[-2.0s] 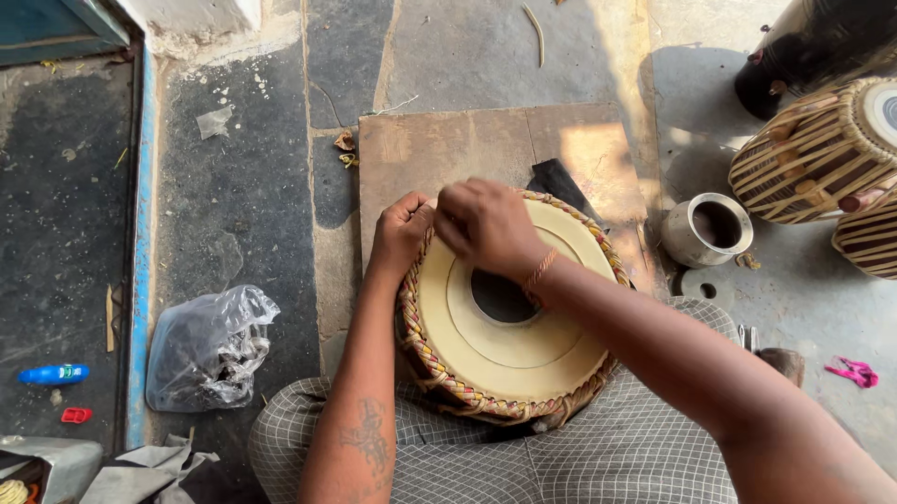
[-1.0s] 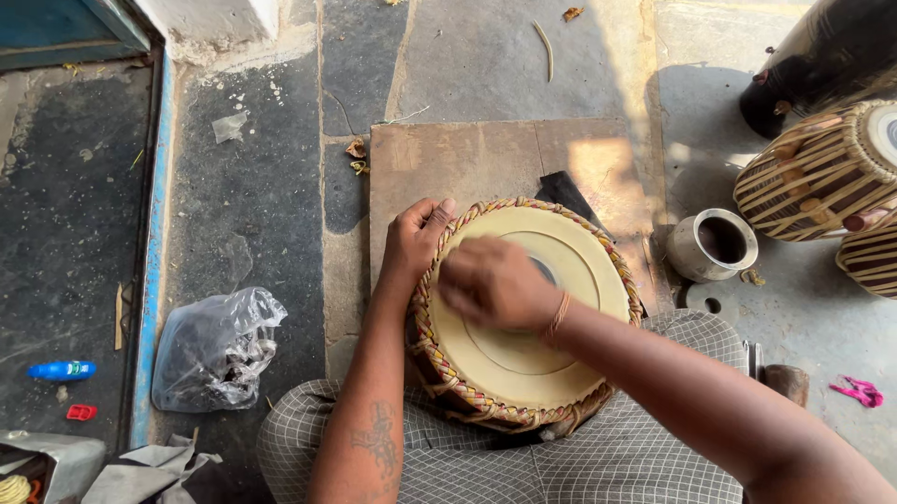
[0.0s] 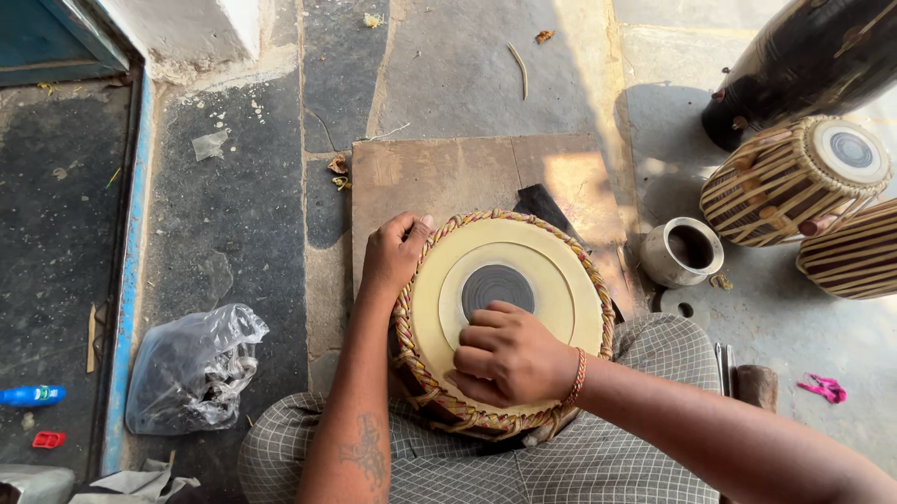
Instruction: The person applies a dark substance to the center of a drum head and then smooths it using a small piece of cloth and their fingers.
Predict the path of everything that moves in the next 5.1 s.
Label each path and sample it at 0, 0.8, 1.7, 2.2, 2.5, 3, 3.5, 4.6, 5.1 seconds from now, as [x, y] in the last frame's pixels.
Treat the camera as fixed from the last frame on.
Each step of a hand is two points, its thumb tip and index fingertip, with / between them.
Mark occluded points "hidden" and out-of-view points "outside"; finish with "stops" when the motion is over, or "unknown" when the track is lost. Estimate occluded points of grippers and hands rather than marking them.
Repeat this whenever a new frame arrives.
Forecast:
left hand: [427, 216]/[425, 227] [439, 222]/[422, 236] [451, 228]/[436, 226] stops
right hand: [460, 340]/[482, 333] [473, 333]/[500, 327] [465, 307]/[493, 298] [470, 372]/[480, 346] [473, 368]/[486, 344] [468, 334]/[487, 326] [468, 311]/[487, 292] [477, 322]/[490, 297] [467, 363]/[487, 342]

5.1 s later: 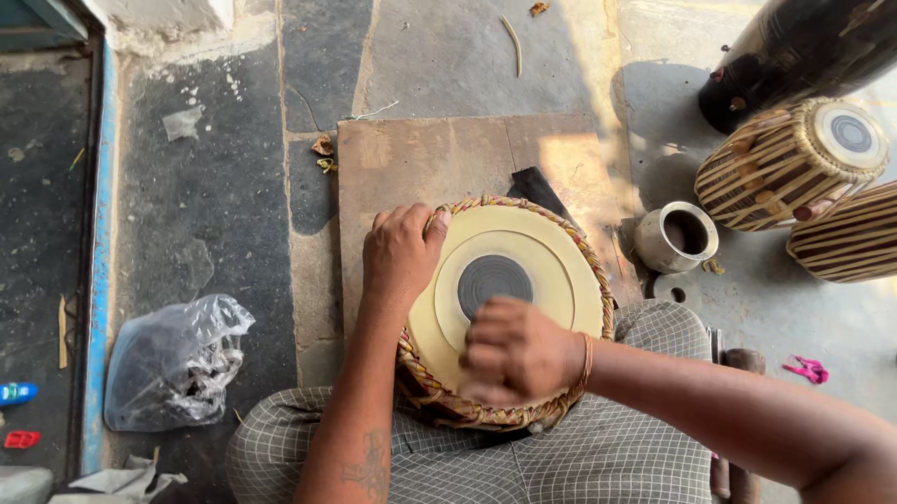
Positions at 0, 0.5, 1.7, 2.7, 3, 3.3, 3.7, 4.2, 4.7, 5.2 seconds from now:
tabla drum with cream head and braided rim: [502, 311] [504, 312] [497, 311] [502, 321] [501, 316] [495, 327] [491, 320] [520, 326] [513, 309] [523, 286]
smooth black polishing stone: hidden hidden hidden hidden hidden hidden hidden [583, 250] [576, 251] [618, 243]
left hand: [445, 212]/[427, 219] [443, 216]/[426, 223] [451, 210]/[442, 211] [451, 215]/[447, 213] [446, 216]/[443, 217] [441, 219]/[435, 219] [429, 228]/[425, 219] [458, 354]/[420, 298] [533, 434]/[507, 351] [555, 358]/[527, 290]
right hand: [466, 358]/[486, 336] [467, 290]/[497, 278] [444, 320]/[446, 298] [444, 318]/[461, 300] [431, 289]/[441, 269] [454, 285]/[468, 278] [502, 168]/[513, 179] [614, 207]/[598, 222] [600, 205]/[587, 221] [605, 203]/[585, 206]

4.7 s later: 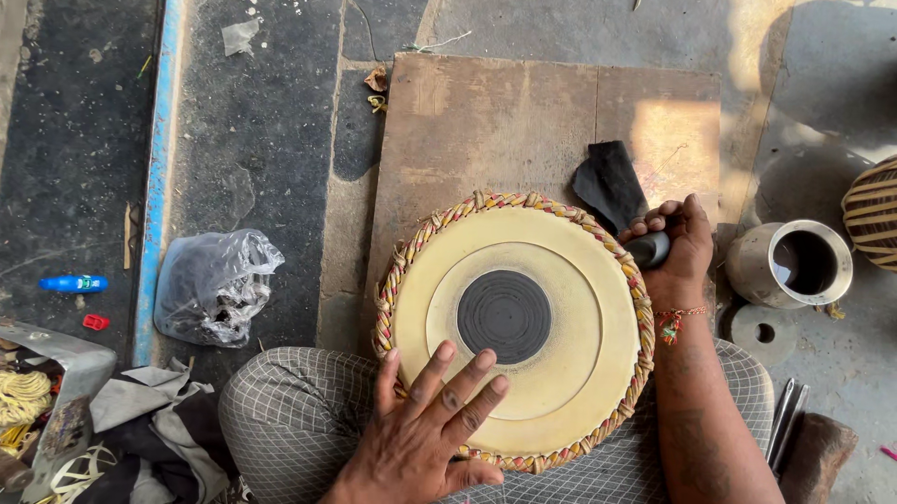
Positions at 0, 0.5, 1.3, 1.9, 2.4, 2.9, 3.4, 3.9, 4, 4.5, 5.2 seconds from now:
tabla drum with cream head and braided rim: [514, 330] [543, 301] [545, 289] [551, 285] [549, 284] [544, 287] [527, 319] [517, 338] [515, 344] [519, 336] [501, 312]
smooth black polishing stone: [646, 251] [688, 266] [693, 257] [682, 253] [681, 251] [699, 272] [723, 339] [702, 276] [668, 277] [659, 279] [644, 283]
left hand: [495, 479]/[489, 382] [541, 410]/[535, 315] [585, 331]/[571, 244] [593, 333]/[579, 233] [590, 332]/[584, 234] [586, 352]/[564, 246] outside/[516, 381] [523, 465]/[494, 372] [521, 470]/[491, 375] [576, 385]/[527, 285] [532, 263]/[482, 187]
right hand: [698, 197]/[672, 216] [690, 210]/[666, 204] [654, 224]/[643, 212] [655, 222]/[648, 209] [653, 221]/[647, 209] [658, 227]/[650, 218] [647, 263]/[635, 253] [698, 214]/[678, 224] [652, 235]/[646, 238] [584, 262]/[583, 252] [655, 182]/[657, 182]

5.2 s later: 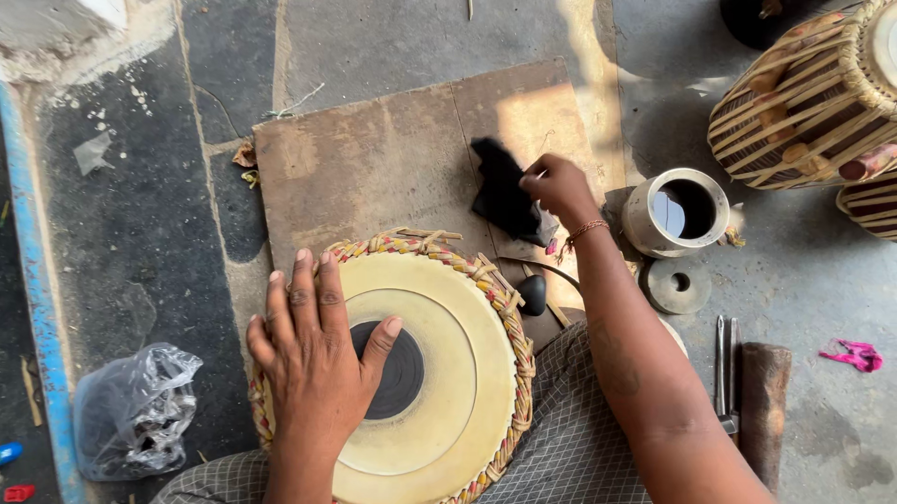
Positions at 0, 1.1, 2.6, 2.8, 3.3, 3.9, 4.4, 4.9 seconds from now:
small black-stained cloth piece: [507, 193] [535, 152] [535, 161] stops
right hand: [534, 180]/[538, 179] [525, 218]/[527, 211] [654, 170]/[654, 168] [683, 196]/[684, 191] [597, 186]/[581, 156] [559, 221]/[532, 187] [559, 216]/[532, 182] [637, 215]/[625, 195]

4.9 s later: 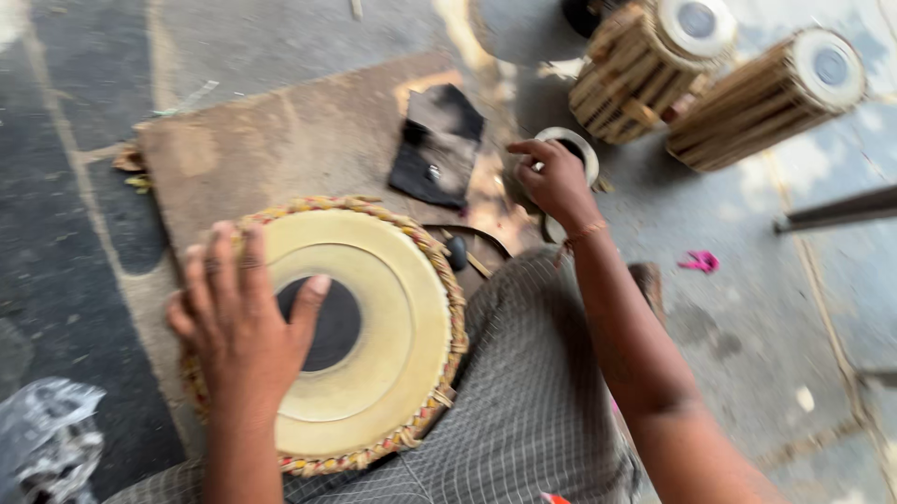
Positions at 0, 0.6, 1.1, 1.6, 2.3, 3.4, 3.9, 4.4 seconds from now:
right hand: [527, 171]/[515, 157] [587, 352]/[589, 339] [560, 227]/[556, 208] [470, 186]/[442, 161] [467, 194]/[440, 168] [458, 188]/[435, 175] [461, 197]/[439, 173] [472, 195]/[447, 170]

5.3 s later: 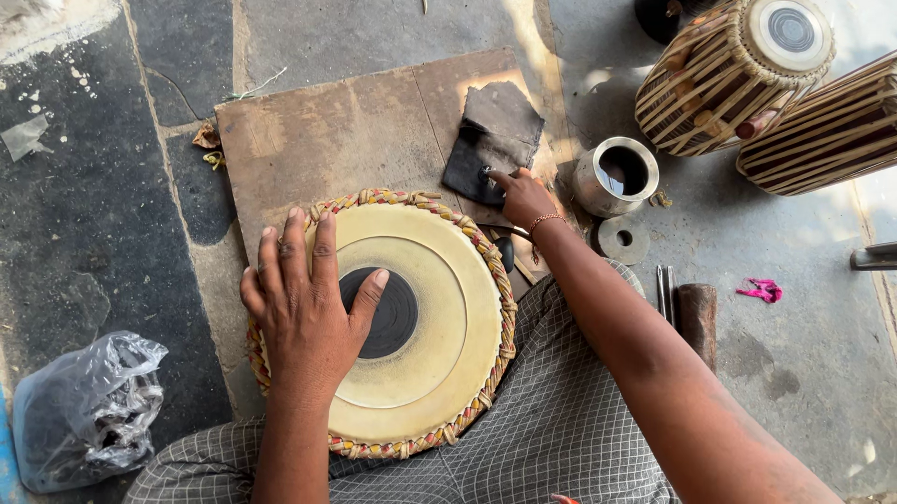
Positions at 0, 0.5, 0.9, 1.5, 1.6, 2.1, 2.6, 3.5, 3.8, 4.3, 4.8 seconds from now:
tabla drum with cream head and braided rim: [381, 323] [381, 323] [381, 323] [381, 323] [381, 323] [381, 323] [383, 324] [406, 332] [409, 328] [399, 326] [400, 314]
left hand: [382, 276]/[325, 220] [383, 275]/[326, 219] [382, 274]/[323, 218] [381, 275]/[322, 220] [381, 275]/[322, 220] [382, 273]/[323, 218] [377, 270]/[303, 223] [450, 473]/[397, 396] [457, 452]/[399, 372] [347, 232]/[338, 176] [351, 229]/[346, 180]
right hand: [514, 203]/[491, 180] [514, 204]/[491, 184] [516, 203]/[494, 174] [513, 206]/[491, 180] [514, 204]/[492, 184] [512, 200]/[489, 180] [521, 179]/[517, 177] [541, 179]/[537, 174] [553, 184]/[544, 173] [418, 363]/[389, 325] [394, 368]/[371, 317]

